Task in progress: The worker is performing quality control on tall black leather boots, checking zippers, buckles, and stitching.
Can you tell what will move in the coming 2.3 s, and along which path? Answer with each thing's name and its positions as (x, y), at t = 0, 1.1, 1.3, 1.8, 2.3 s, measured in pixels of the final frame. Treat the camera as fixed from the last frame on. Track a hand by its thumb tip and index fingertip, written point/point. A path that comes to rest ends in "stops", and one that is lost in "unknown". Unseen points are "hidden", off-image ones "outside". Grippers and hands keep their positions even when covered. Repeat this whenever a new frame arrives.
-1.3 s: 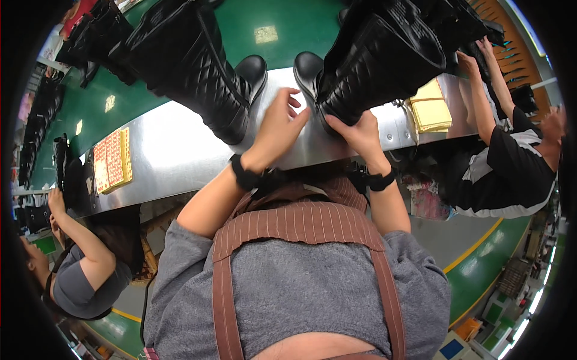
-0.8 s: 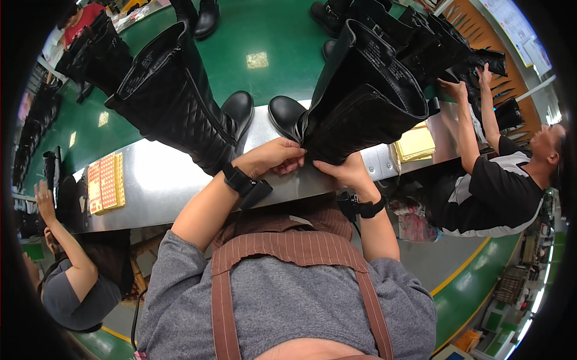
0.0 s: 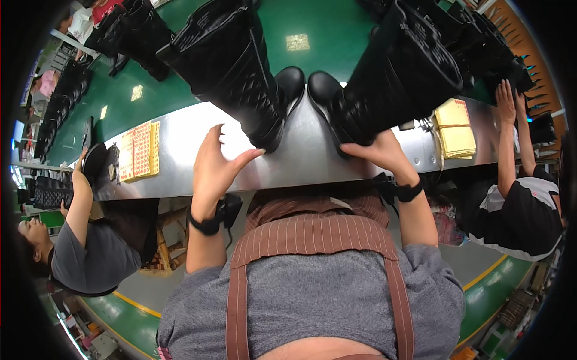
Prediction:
tall black quilted leather boot: (236, 79) (223, 109) (315, 144) (343, 115) (289, 36)
tall black quilted leather boot: (383, 83) (402, 105) (384, 146) (436, 134) (363, 35)
left hand: (261, 151)/(234, 135) (288, 135)/(289, 113) (286, 123)/(284, 104) (272, 100)/(300, 96) (258, 98)/(282, 88)
right hand: (344, 147)/(351, 118) (351, 137)/(340, 117) (355, 109)/(351, 92) (370, 108)/(340, 99) (384, 100)/(363, 93)

